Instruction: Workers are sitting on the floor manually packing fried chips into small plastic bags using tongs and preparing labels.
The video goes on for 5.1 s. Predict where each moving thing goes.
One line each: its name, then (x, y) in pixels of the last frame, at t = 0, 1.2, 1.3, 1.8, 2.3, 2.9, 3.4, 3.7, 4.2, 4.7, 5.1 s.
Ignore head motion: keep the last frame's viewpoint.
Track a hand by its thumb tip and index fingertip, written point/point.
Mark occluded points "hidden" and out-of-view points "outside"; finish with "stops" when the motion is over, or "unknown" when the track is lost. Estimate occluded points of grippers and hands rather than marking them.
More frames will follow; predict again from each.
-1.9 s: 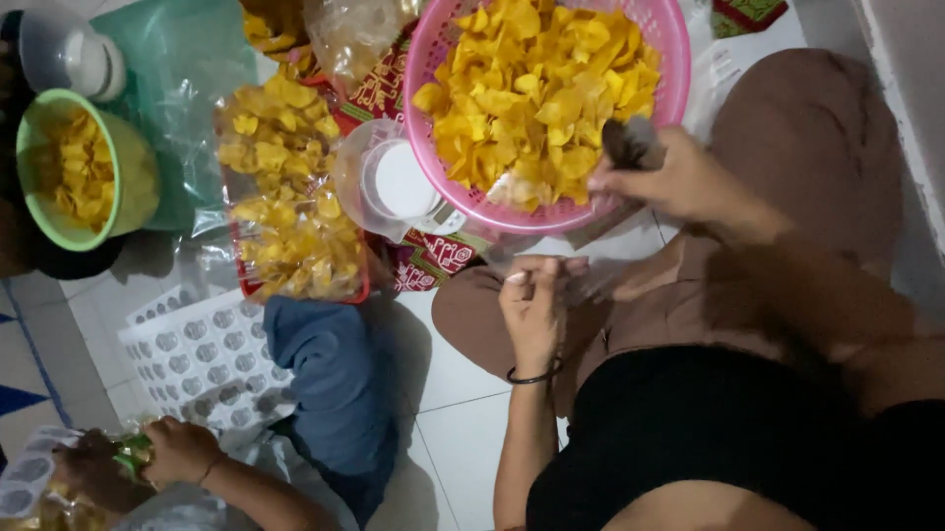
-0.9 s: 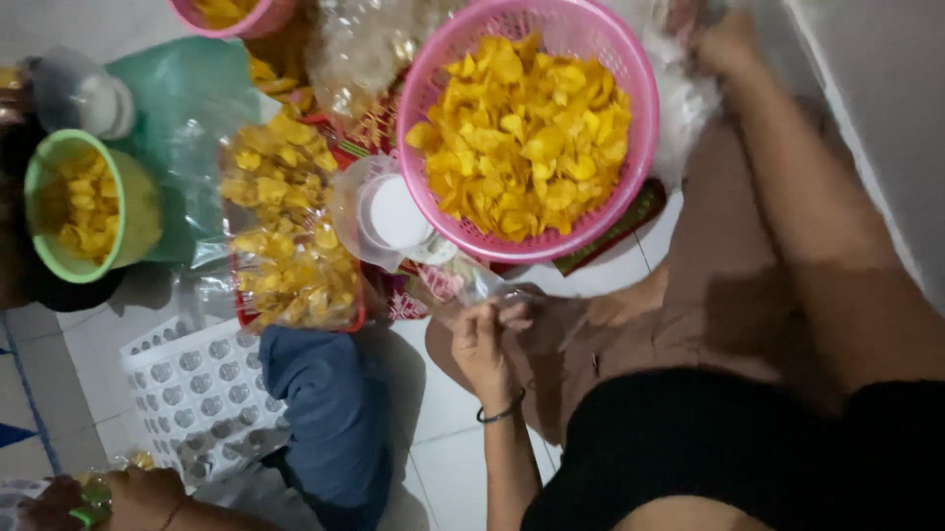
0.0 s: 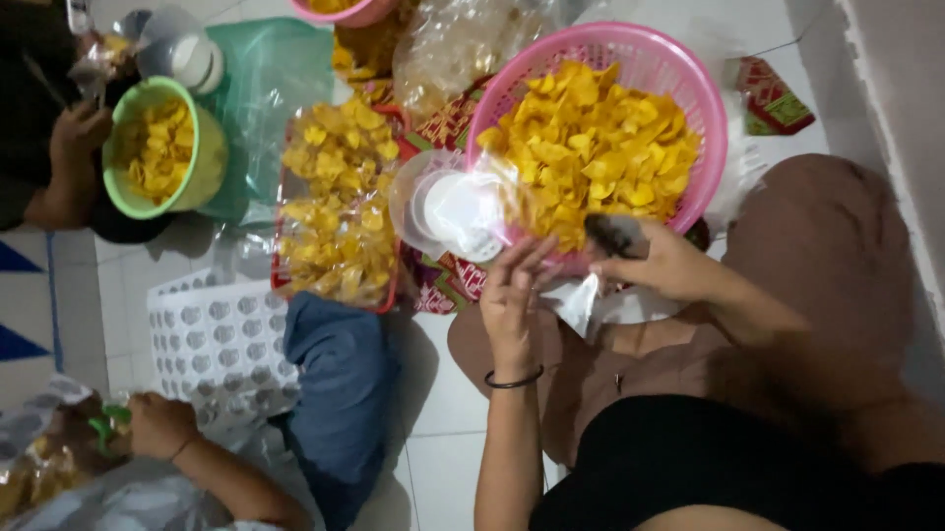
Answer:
metal tongs: (614, 236) (607, 279) (610, 297) (597, 277) (600, 272) (597, 272) (577, 286) (561, 277) (544, 299) (547, 302) (542, 313)
small clear plastic bag: (509, 221) (505, 257) (511, 257) (537, 245) (532, 240) (536, 263) (528, 267) (527, 279) (467, 290) (490, 291) (505, 295)
left hand: (524, 270)/(527, 237) (494, 257)/(492, 233) (500, 256)/(500, 231) (564, 270)/(549, 238) (560, 274)/(544, 247) (546, 277)/(525, 250) (535, 273)/(519, 240) (551, 291)/(536, 273) (447, 299)/(442, 281) (464, 278)/(450, 262) (496, 274)/(479, 273)
right hand: (596, 279)/(584, 254) (614, 328)/(598, 297) (609, 336)/(596, 302) (592, 316)/(601, 314) (593, 313)/(584, 283) (604, 296)/(599, 280) (587, 309)/(566, 256) (589, 297)/(559, 255) (585, 310)/(551, 285) (582, 316)/(540, 280) (565, 329)/(543, 285)

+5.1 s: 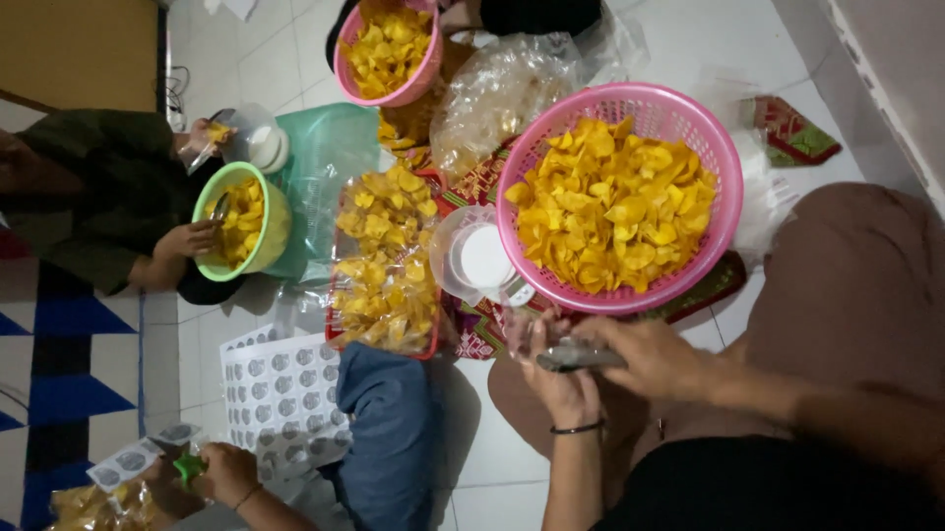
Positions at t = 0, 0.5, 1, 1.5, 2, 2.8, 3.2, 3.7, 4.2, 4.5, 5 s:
metal tongs: (579, 357) (583, 332) (585, 351) (580, 356) (581, 356) (592, 339) (640, 268) (658, 264) (693, 222) (685, 210) (635, 223)
small clear plastic bag: (543, 339) (542, 341) (556, 354) (547, 359) (545, 358) (544, 355) (524, 372) (506, 383) (511, 389) stops
left hand: (534, 320)/(518, 319) (529, 335)/(520, 322) (522, 339)/(514, 328) (538, 351)/(524, 336) (521, 342)/(510, 340) (529, 342)/(515, 336) (491, 365)/(481, 356) (478, 378)/(466, 369) (479, 383)/(469, 374) stops
right hand: (602, 373)/(579, 330) (627, 352)/(593, 302) (620, 359)/(593, 342) (611, 376)/(579, 330) (608, 383)/(571, 336) (618, 362)/(591, 303) (664, 299)/(654, 260) (670, 293)/(660, 240) (703, 253)/(701, 212) (679, 236)/(695, 166) (635, 260)/(626, 208)

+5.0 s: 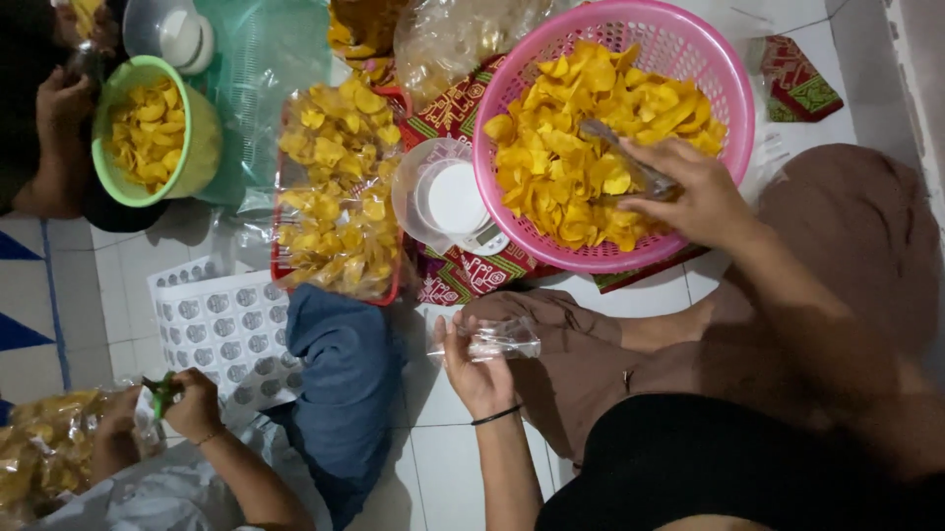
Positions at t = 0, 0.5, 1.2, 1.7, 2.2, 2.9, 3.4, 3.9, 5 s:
metal tongs: (632, 159) (615, 153) (698, 99) (654, 113) (640, 133) (693, 90) (769, 98) (828, 92) (662, 218)
small clear plastic bag: (484, 339) (483, 340) (485, 336) (484, 338) (486, 337) (479, 343) (483, 340) (497, 316) (509, 309)
left hand: (449, 325)/(439, 320) (448, 331)/(436, 325) (450, 329)/(440, 316) (449, 329)/(436, 316) (449, 324)/(438, 317) (443, 335)/(431, 325) (446, 329)/(433, 317) (457, 306)/(448, 295) (466, 298)/(449, 291)
right hand: (626, 203)/(625, 141) (589, 186)/(592, 132) (662, 140)/(678, 80) (634, 150)/(643, 120) (622, 171)/(637, 143) (659, 125)/(682, 58) (739, 150)/(754, 82) (765, 125)/(788, 90) (624, 245)/(640, 225)

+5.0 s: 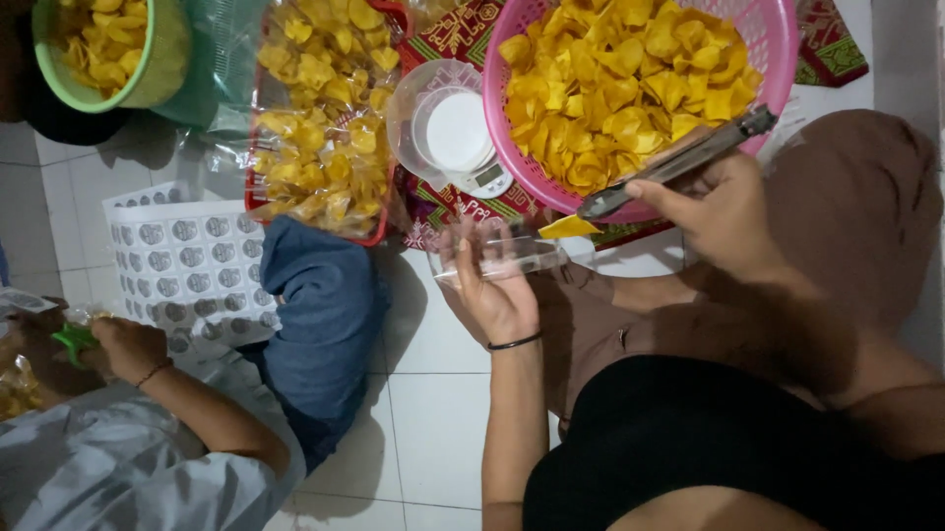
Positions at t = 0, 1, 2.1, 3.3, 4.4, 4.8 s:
metal tongs: (679, 162) (610, 250) (657, 217) (659, 236) outside outside
small clear plastic bag: (505, 257) (555, 252) (552, 252) (549, 261) (506, 246) (505, 238)
left hand: (461, 242)/(442, 235) (502, 250)/(521, 226) (507, 264)/(522, 208) (484, 252)/(493, 229) (458, 265)/(460, 249) (454, 262)/(455, 246)
right hand: (636, 190)/(654, 170) (564, 278)/(583, 232) (620, 264)/(629, 209) (628, 285)/(625, 234) outside outside

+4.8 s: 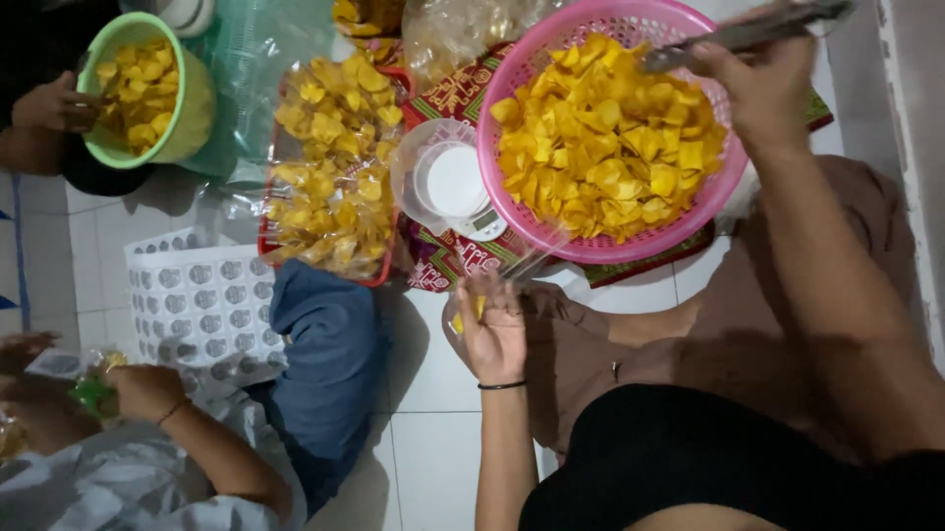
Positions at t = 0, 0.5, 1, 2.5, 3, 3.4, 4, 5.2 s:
metal tongs: (746, 32) (783, 132) (761, 164) (685, 227) (669, 248) (670, 251) (653, 270) (634, 272)
small clear plastic bag: (509, 273) (529, 262) (532, 266) (566, 271) (566, 271) (565, 270) (583, 273) (567, 271)
left hand: (460, 295)/(461, 280) (475, 282)/(476, 265) (474, 282)/(475, 262) (534, 271)/(527, 243) (536, 279)/(528, 250) (535, 282)/(525, 246) (569, 277)/(567, 237) (538, 275)/(543, 254)
right hand: (701, 58)/(725, 33) (785, 131)/(804, 118) (752, 170)/(768, 159) (632, 243)/(665, 224) (658, 282)/(645, 227) (656, 278)/(663, 246) (651, 295)/(643, 260) (628, 289)/(635, 264)

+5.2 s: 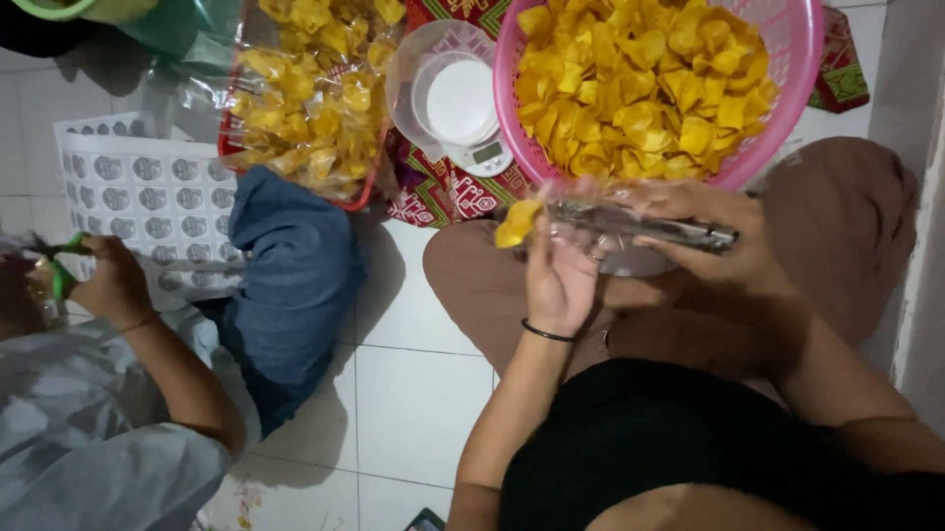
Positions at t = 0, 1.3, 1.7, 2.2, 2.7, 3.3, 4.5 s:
metal tongs: (647, 226) (687, 219) (665, 265) (673, 241) (750, 184) (705, 134) (723, 112)
small clear plastic bag: (569, 220) (631, 202) (620, 269) (610, 266) (577, 240) (546, 236) (534, 237)
left hand: (537, 222)/(544, 199) (564, 256)/(588, 261) (599, 292)/(577, 227) (604, 304)/(568, 249) (569, 276)/(547, 248) (546, 267)/(520, 245) (534, 273)/(511, 250)
right hand: (636, 244)/(649, 217) (696, 244)/(696, 199) (677, 309)/(652, 258) (691, 270)/(668, 225) (726, 229)/(737, 164) (686, 156)/(715, 93) (699, 123)/(710, 77)

